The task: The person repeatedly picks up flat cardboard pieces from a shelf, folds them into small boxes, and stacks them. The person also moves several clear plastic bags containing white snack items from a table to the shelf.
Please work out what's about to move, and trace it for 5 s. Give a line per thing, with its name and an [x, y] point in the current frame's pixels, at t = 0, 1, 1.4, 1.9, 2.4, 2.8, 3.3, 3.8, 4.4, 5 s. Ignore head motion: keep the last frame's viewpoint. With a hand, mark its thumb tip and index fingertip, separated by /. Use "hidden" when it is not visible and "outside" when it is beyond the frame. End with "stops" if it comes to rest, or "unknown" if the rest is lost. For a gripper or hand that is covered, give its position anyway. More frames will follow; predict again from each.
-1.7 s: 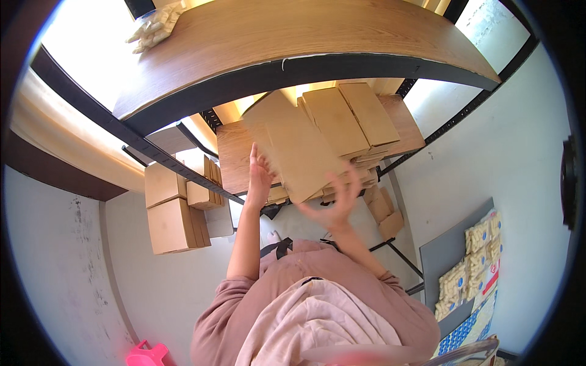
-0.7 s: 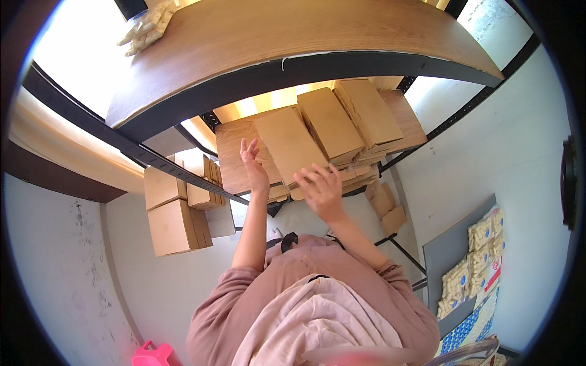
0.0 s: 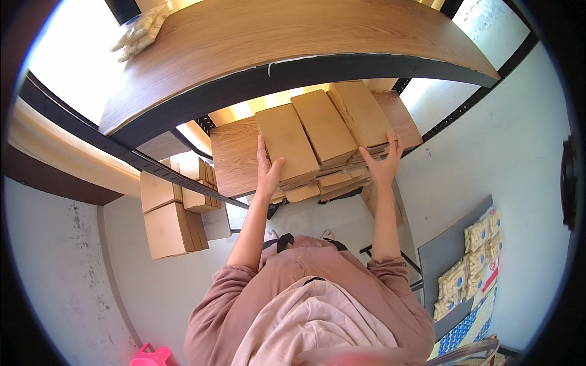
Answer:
stack of flat cardboard pieces: [324, 135] [324, 136] [324, 135] [321, 139] [319, 149] [318, 157] [316, 167] [317, 211] [307, 260] [305, 237]
left hand: [280, 160]/[262, 134] [262, 162]/[273, 155] [262, 163]/[274, 157] [258, 157]/[274, 156] unknown
right hand: [362, 150]/[389, 132] [350, 151]/[376, 134] [337, 159]/[362, 138] [377, 127]/[362, 135] unknown

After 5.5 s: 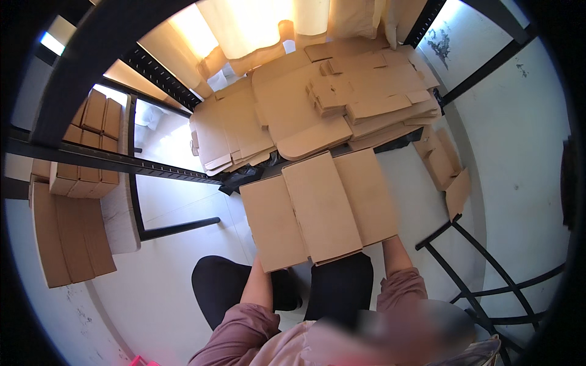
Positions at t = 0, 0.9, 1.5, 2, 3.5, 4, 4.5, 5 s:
stack of flat cardboard pieces: [320, 209] [252, 213] [248, 215] [255, 220] stops
right hand: [383, 200]/[370, 205] [308, 186]/[299, 186] [325, 199]/[312, 209] [371, 262]/[373, 264] outside unknown

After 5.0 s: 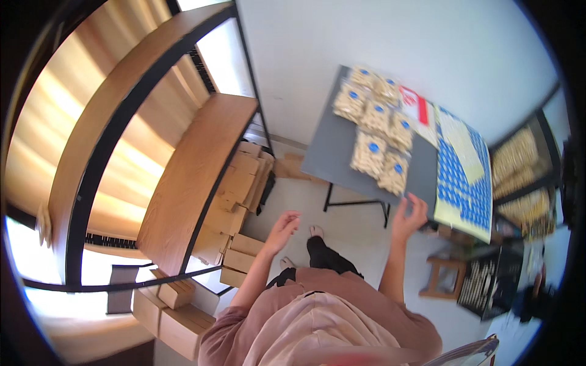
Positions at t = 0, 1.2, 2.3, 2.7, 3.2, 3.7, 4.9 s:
clear snack bag with blue label: [401, 131] [400, 138] [264, 84] [52, 194] [57, 221] [60, 230] [65, 244]
clear snack bag with blue label: [369, 153] [371, 154] [224, 223] [187, 302] [184, 303] [178, 290] [45, 173]
left hand: [296, 221]/[298, 215] [370, 168]/[344, 151] [228, 235]/[223, 223] [195, 308]/[193, 302] [192, 308]/[191, 301] [185, 296]/[182, 288] [156, 292]/[149, 288]
right hand: [403, 200]/[409, 195] [404, 139]/[416, 143] [279, 80]/[289, 63] [42, 212]/[45, 169] [46, 248]/[39, 207] [48, 257]/[45, 221] [47, 176]/[42, 138]

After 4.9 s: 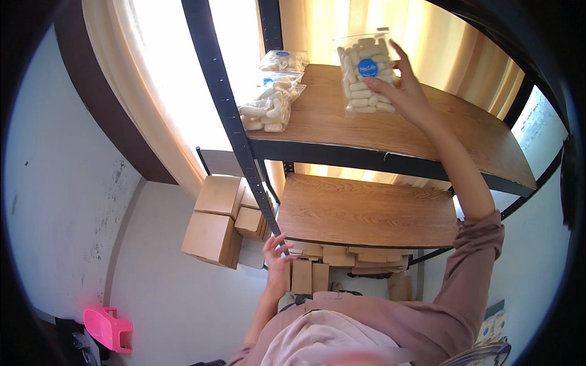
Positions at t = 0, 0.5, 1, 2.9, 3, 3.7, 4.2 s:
clear snack bag with blue label: [368, 73] [345, 79] [322, 72] hidden hidden hidden hidden
clear snack bag with blue label: hidden hidden hidden outside outside [410, 350] [412, 352]
clear snack bag with blue label: [470, 356] [470, 356] [470, 356] [470, 356] [470, 356] [466, 348] outside
left hand: [279, 256]/[271, 234] [247, 277]/[241, 269] [258, 288]/[250, 280] outside/[431, 359] outside/[432, 361] [419, 358]/[423, 353] [423, 357]/[422, 353]
right hand: [367, 79]/[389, 46] [338, 67]/[356, 61] [317, 63]/[334, 63] outside outside [470, 348]/[474, 357] outside/[464, 364]

